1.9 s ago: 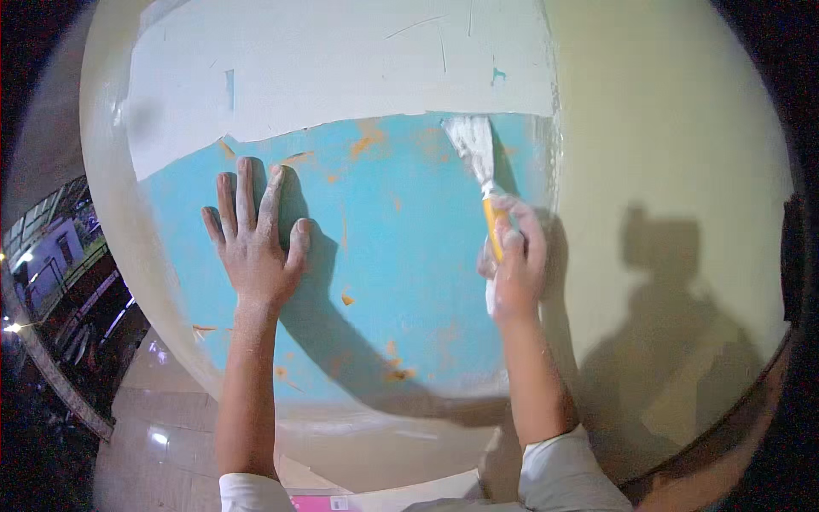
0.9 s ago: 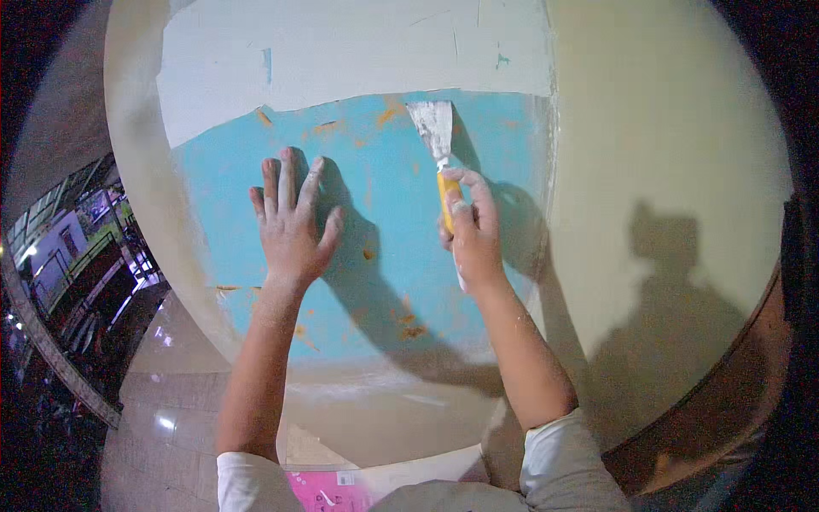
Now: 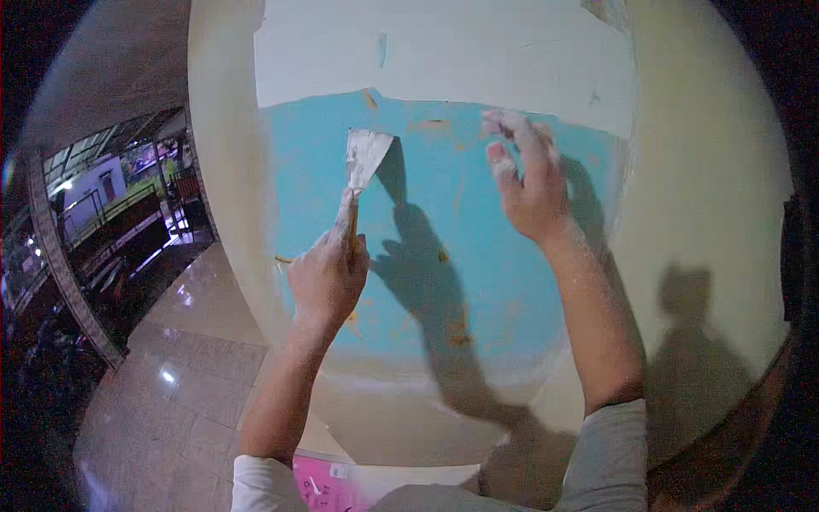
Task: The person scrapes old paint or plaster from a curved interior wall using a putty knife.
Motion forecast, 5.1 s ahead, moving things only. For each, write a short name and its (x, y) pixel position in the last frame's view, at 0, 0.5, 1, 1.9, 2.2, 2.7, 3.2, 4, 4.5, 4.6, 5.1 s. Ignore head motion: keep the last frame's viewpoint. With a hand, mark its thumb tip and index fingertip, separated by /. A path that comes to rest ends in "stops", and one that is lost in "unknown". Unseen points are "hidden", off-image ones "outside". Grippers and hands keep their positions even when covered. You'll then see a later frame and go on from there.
putty knife with yellow handle: (356, 187) (370, 163) (371, 161) (370, 151) (364, 149) (369, 148) (341, 170) (360, 140) (364, 137) (359, 140) (364, 127)
left hand: (354, 242)/(340, 191) (365, 227)/(361, 162) (365, 224)/(365, 160) (343, 212)/(357, 158) (346, 207)/(353, 150) (355, 207)/(361, 148) (351, 222)/(329, 168) (372, 192)/(352, 134) (373, 186)/(357, 129) (368, 189)/(352, 133) (379, 180)/(359, 121)
right hand: (491, 149)/(488, 120) (498, 91)/(503, 57) (504, 89)/(506, 54) (503, 93)/(509, 59) (501, 97)/(506, 61) (506, 99)/(508, 61) (505, 105)/(508, 70) (508, 104)/(512, 70) (502, 100)/(506, 63) (484, 88)/(484, 47) (449, 60)/(457, 17)

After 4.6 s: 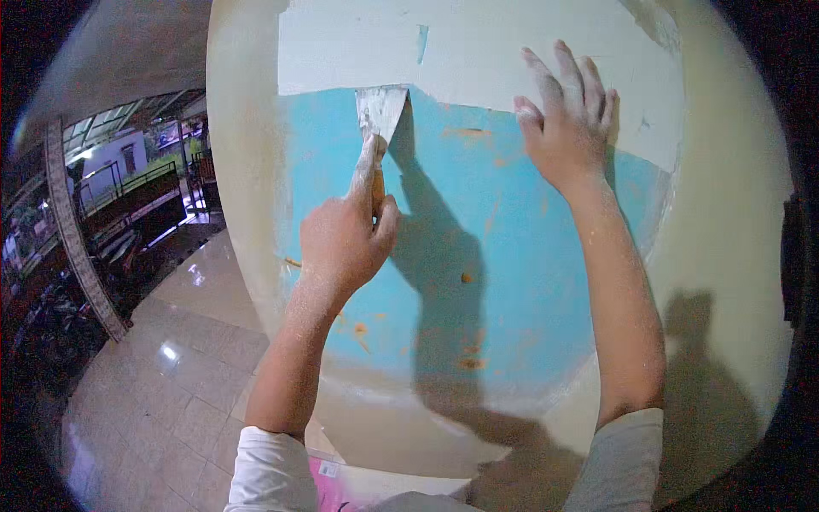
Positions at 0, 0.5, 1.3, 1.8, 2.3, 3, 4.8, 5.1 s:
putty knife with yellow handle: (376, 146) (383, 131) (365, 134) (362, 148) (341, 145) (340, 130) (347, 140) (347, 142)
left hand: (382, 203)/(369, 137) (395, 194)/(378, 124) (358, 192)/(356, 131) (367, 199)/(352, 136) (342, 188)/(337, 125) (340, 181)/(332, 126) (356, 177)/(340, 115) (352, 186)/(336, 124)
right hand: (523, 99)/(528, 52) (486, 64)/(498, 16) (500, 66)/(499, 23) (514, 68)/(514, 26) (518, 67)/(516, 25) unknown

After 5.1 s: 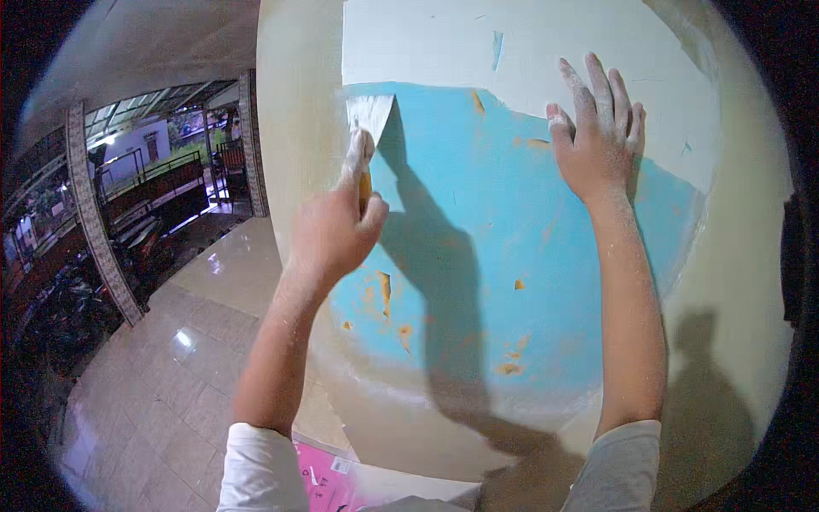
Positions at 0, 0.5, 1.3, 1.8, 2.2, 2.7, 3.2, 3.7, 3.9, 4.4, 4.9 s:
putty knife with yellow handle: (365, 150) (349, 139) (381, 148) (395, 142) (403, 136) (411, 138) (415, 137) (409, 128) (411, 136) (412, 134) (428, 130)
left hand: (370, 200)/(353, 130) (353, 183)/(338, 118) (388, 203)/(378, 135) (401, 198)/(393, 128) (411, 192)/(398, 119) (417, 192)/(406, 117) (420, 191)/(408, 120) (409, 180)/(401, 112) (403, 190)/(402, 128) (408, 178)/(402, 112) (427, 178)/(422, 112)

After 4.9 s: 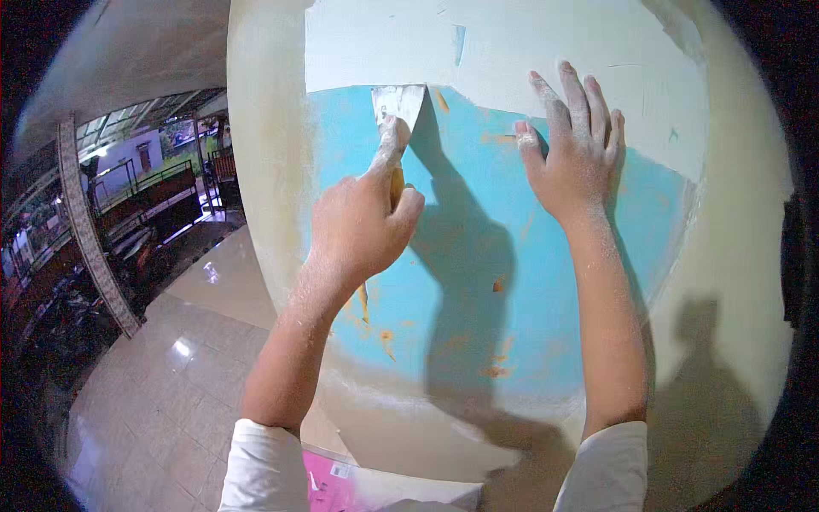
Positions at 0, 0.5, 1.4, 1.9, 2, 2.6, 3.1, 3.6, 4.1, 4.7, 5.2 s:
putty knife with yellow handle: (395, 145) (408, 153) (416, 137) (377, 134) (377, 131) (382, 129) (388, 140) (413, 170) (432, 177) (438, 195) (454, 162)
left hand: (395, 194)/(389, 127) (415, 204)/(405, 134) (416, 192)/(409, 120) (381, 179)/(365, 113) (378, 177)/(367, 113) (392, 182)/(373, 113) (390, 195)/(382, 132) (422, 226)/(397, 154) (432, 235)/(422, 163) (407, 196)/(425, 157) (360, 206)/(347, 155)
right hand: (527, 125)/(538, 76) (529, 124)/(536, 74) (563, 124)/(569, 79) (554, 125)/(565, 78) unknown

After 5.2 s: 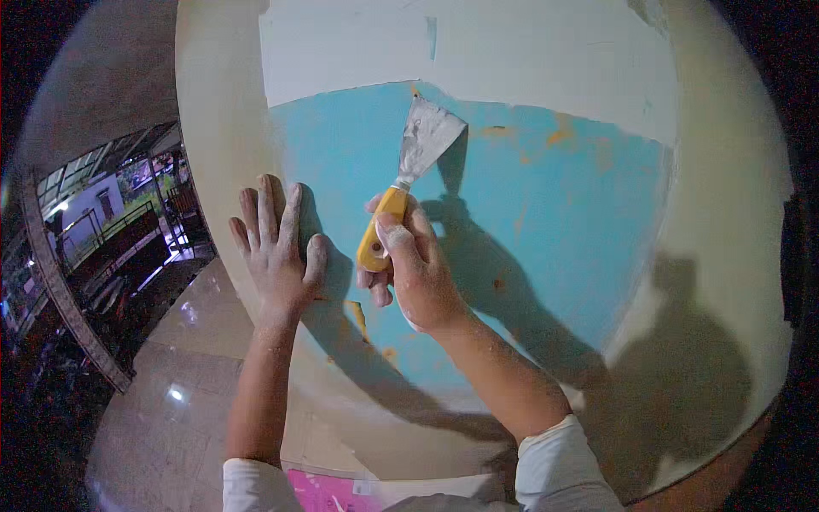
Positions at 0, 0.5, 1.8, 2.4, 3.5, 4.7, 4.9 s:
putty knife with yellow handle: (406, 178) (402, 168) (476, 187) (503, 178) (563, 208) (560, 173) (563, 180)
left hand: (315, 236)/(294, 186) (317, 235)/(293, 183) (309, 235)/(282, 191) (395, 266)/(375, 219) (436, 171)/(427, 109) (441, 176)/(437, 114) (444, 175)/(438, 114)
right hand: (386, 212)/(370, 208) (376, 200)/(357, 197) (484, 225)/(463, 211) (515, 213)/(497, 209) (571, 252)/(558, 221) (570, 218)/(552, 204) (569, 227)/(556, 212)

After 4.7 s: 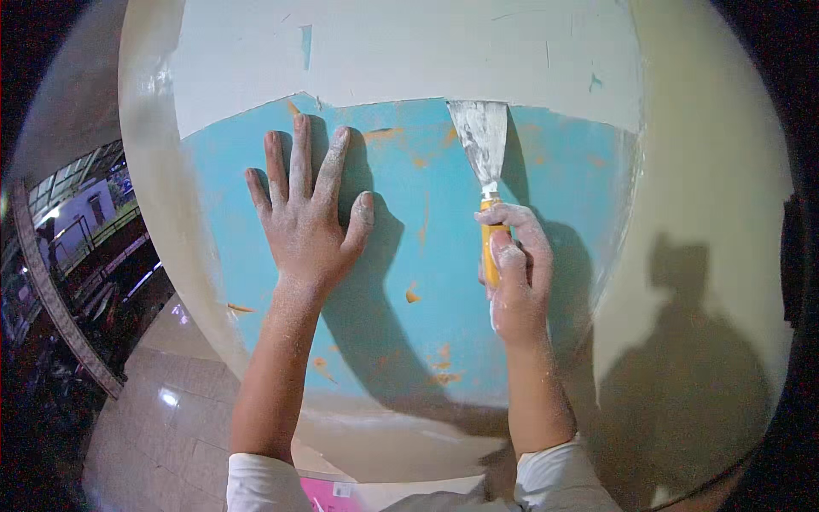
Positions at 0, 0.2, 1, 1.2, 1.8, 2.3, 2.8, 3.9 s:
putty knife with yellow handle: (489, 187) (496, 194) (486, 191) (496, 189) (515, 185) (513, 185) (537, 208) (562, 187)
right hand: (500, 240)/(479, 223) (502, 248)/(486, 232) (493, 241)/(475, 225) (507, 236)/(489, 219) (530, 235)/(512, 212) (528, 229)/(506, 211) (552, 253)/(532, 234) (579, 231)/(557, 212)

